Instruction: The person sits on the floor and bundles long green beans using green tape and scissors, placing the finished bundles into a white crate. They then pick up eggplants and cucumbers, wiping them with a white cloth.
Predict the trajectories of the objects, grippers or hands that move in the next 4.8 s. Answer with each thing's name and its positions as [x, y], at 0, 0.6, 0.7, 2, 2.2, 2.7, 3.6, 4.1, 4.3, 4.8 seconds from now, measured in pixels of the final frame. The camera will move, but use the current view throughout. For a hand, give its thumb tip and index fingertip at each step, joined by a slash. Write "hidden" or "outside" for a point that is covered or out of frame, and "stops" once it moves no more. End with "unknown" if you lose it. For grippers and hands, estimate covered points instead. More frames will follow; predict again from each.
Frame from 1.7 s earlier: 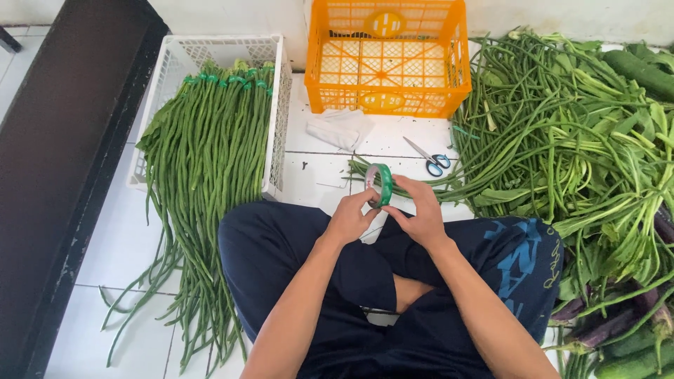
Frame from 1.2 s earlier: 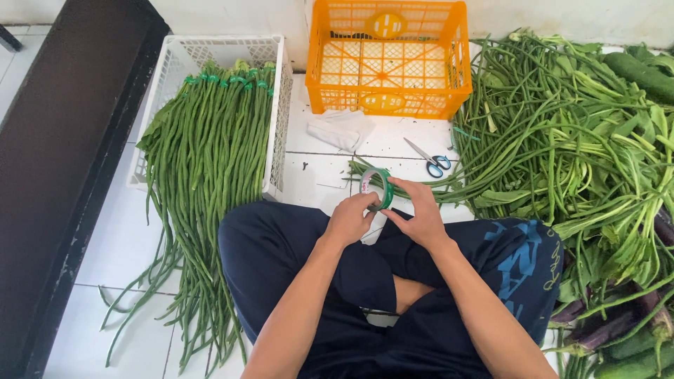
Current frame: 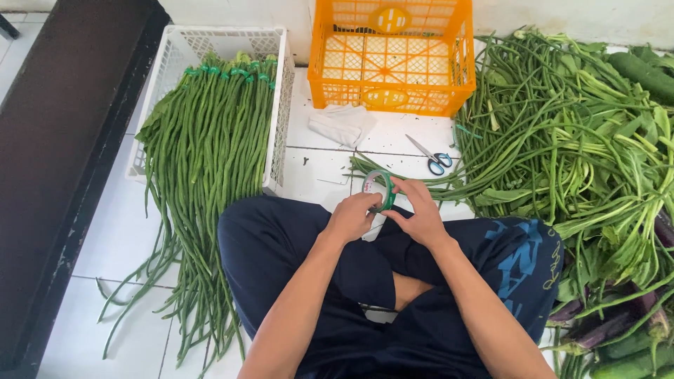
left hand: [370, 211]/[379, 208] [369, 211]/[380, 206] [369, 211]/[380, 205] [382, 211]/[376, 210] stops
right hand: [383, 209]/[391, 176] [381, 210]/[390, 175] [381, 210]/[390, 174] [396, 194]/[397, 173] stops

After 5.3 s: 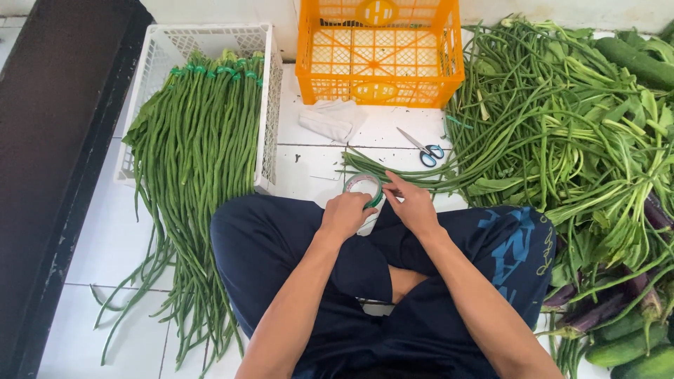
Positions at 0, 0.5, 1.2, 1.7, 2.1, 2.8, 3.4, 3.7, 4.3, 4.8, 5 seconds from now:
roll of green tape: [364, 192] [364, 194] [362, 192] [364, 193] [363, 195] [370, 201] [374, 196] [377, 195] [374, 209] stops
left hand: [371, 207]/[365, 209] [371, 209]/[364, 211] [369, 209]/[364, 211] [371, 209]/[364, 213] [372, 213]/[367, 210] [381, 217]/[385, 189] [382, 208]/[385, 187] [385, 210]/[388, 182] [385, 216]/[386, 194] stops
right hand: [387, 191]/[387, 170] [386, 194]/[384, 176] [385, 193]/[384, 170] [386, 195]/[383, 175] [391, 202]/[383, 184] [389, 199]/[391, 193] [393, 192]/[395, 179] [390, 191]/[389, 184] [400, 185]/[400, 183] stops

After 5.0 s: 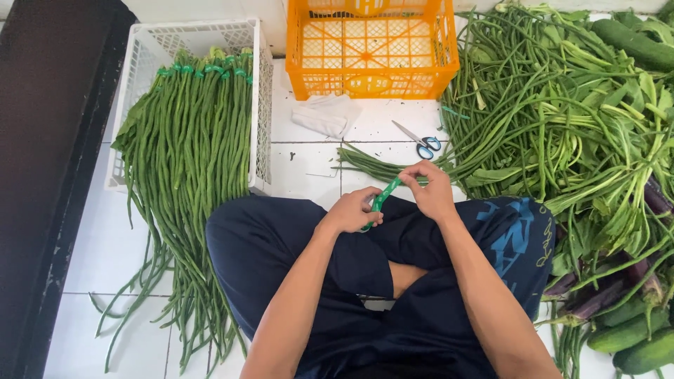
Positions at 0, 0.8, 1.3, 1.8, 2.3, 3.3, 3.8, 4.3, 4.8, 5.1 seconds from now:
roll of green tape: [372, 211] [372, 210] [376, 201] [367, 177] [357, 179] [371, 174] [362, 173] [367, 174] [368, 190] [348, 201]
blue-handled scissors: [420, 142] [420, 142] [420, 142] [423, 137] [445, 166] [419, 161] [429, 144] [417, 129] stops
strip of green tape: hidden hidden hidden hidden hidden hidden hidden [382, 166] [387, 184] [401, 158]
left hand: [380, 216]/[383, 196] [383, 214]/[388, 200] [385, 203]/[385, 187] [376, 187]/[377, 161] [365, 196]/[365, 154] [380, 190]/[378, 155] [366, 190]/[368, 158] [372, 198]/[384, 174] [370, 208]/[387, 188] [348, 212]/[362, 172]
right hand: [401, 177]/[401, 177] [407, 167]/[408, 167] [417, 135]/[417, 129] [433, 144]/[440, 141] [474, 177]/[464, 172] [438, 172]/[439, 164] [440, 157]/[443, 149] [395, 161]/[385, 134] [387, 174]/[378, 151] [409, 150]/[413, 131]

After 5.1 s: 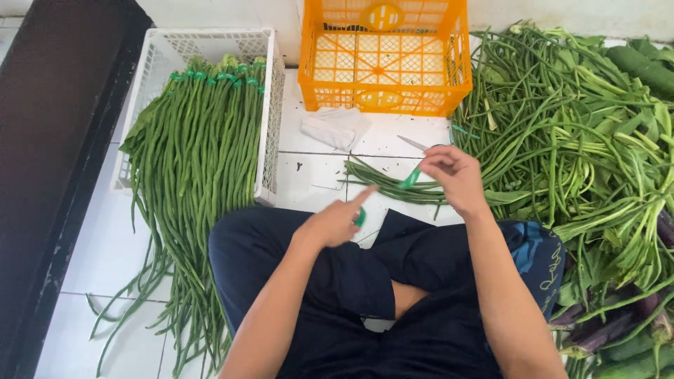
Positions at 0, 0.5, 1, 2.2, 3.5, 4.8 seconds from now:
roll of green tape: [356, 218] [308, 201] stops
bunch of long green beans: [421, 194] [421, 194] [390, 182] [392, 203] [384, 233] [379, 229]
strip of green tape: [411, 178] [425, 140] [398, 152] [394, 77] [343, 130] [376, 169]
left hand: [355, 229]/[371, 189] [341, 189]/[362, 161] [370, 167]/[367, 171] [408, 189]/[395, 217] [398, 200]/[389, 209] [386, 179]/[379, 195]
right hand: [420, 170]/[425, 151] [427, 158]/[440, 138] [376, 194]/[391, 159] [375, 155]/[381, 96] [347, 158]/[361, 114] [374, 179]/[396, 150]

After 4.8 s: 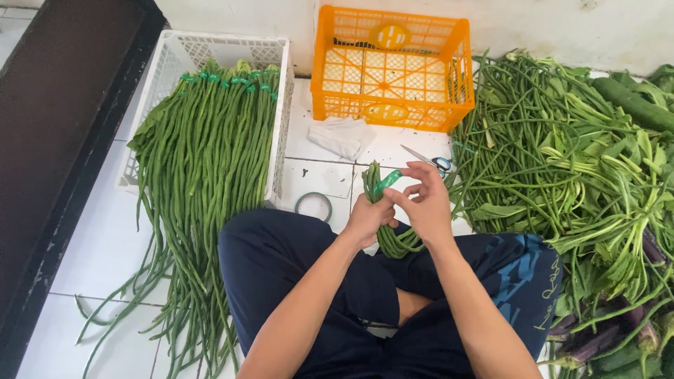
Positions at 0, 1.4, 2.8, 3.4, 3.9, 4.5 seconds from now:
bunch of long green beans: [393, 240] [396, 241] [398, 259] [401, 253] [400, 250] [392, 238]
strip of green tape: [388, 181] [387, 190] [395, 233] [393, 208] [392, 202] [383, 195]
left hand: [396, 192]/[389, 206] [403, 207]/[388, 214] [412, 254]/[383, 255] [415, 219]/[397, 228] [413, 212]/[404, 230] [409, 196]/[401, 193]
right hand: [386, 191]/[408, 164] [397, 189]/[412, 167] [392, 215]/[383, 199] [408, 199]/[411, 166] [382, 204]/[406, 166] [380, 247]/[384, 209]

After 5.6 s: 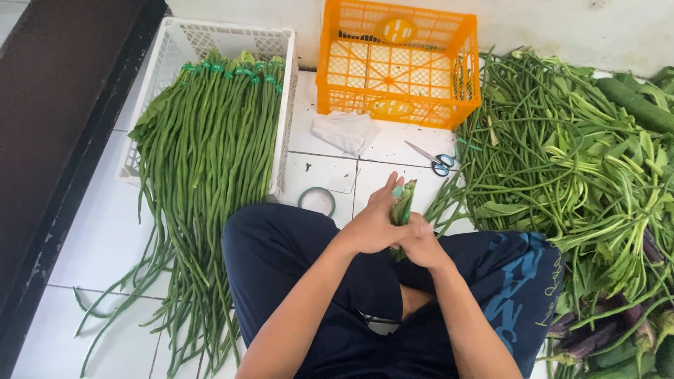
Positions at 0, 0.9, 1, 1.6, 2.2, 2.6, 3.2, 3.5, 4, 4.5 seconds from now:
bunch of long green beans: [400, 239] [409, 243] [406, 243] [403, 241] [398, 242] [395, 241] [394, 240] [391, 240] [384, 218] [353, 177]
strip of green tape: [398, 194] [400, 190] [399, 189] [400, 184] [394, 181] [389, 174] [389, 174] [386, 175] [378, 163] hidden
left hand: [424, 229]/[400, 176] [398, 199]/[396, 192] [396, 198]/[391, 192] [401, 188]/[392, 190] [393, 186]/[385, 188] [388, 186]/[378, 183] [378, 180]/[380, 174] [375, 177]/[378, 172] [368, 193]/[352, 157] [342, 264]/[336, 261]
right hand: [386, 226]/[394, 241] [393, 212]/[411, 233] [390, 209]/[409, 230] [392, 193]/[396, 216] [383, 191]/[386, 213] [381, 187]/[377, 209] [379, 184]/[378, 206] [375, 185]/[376, 201] [363, 170]/[368, 188] outside

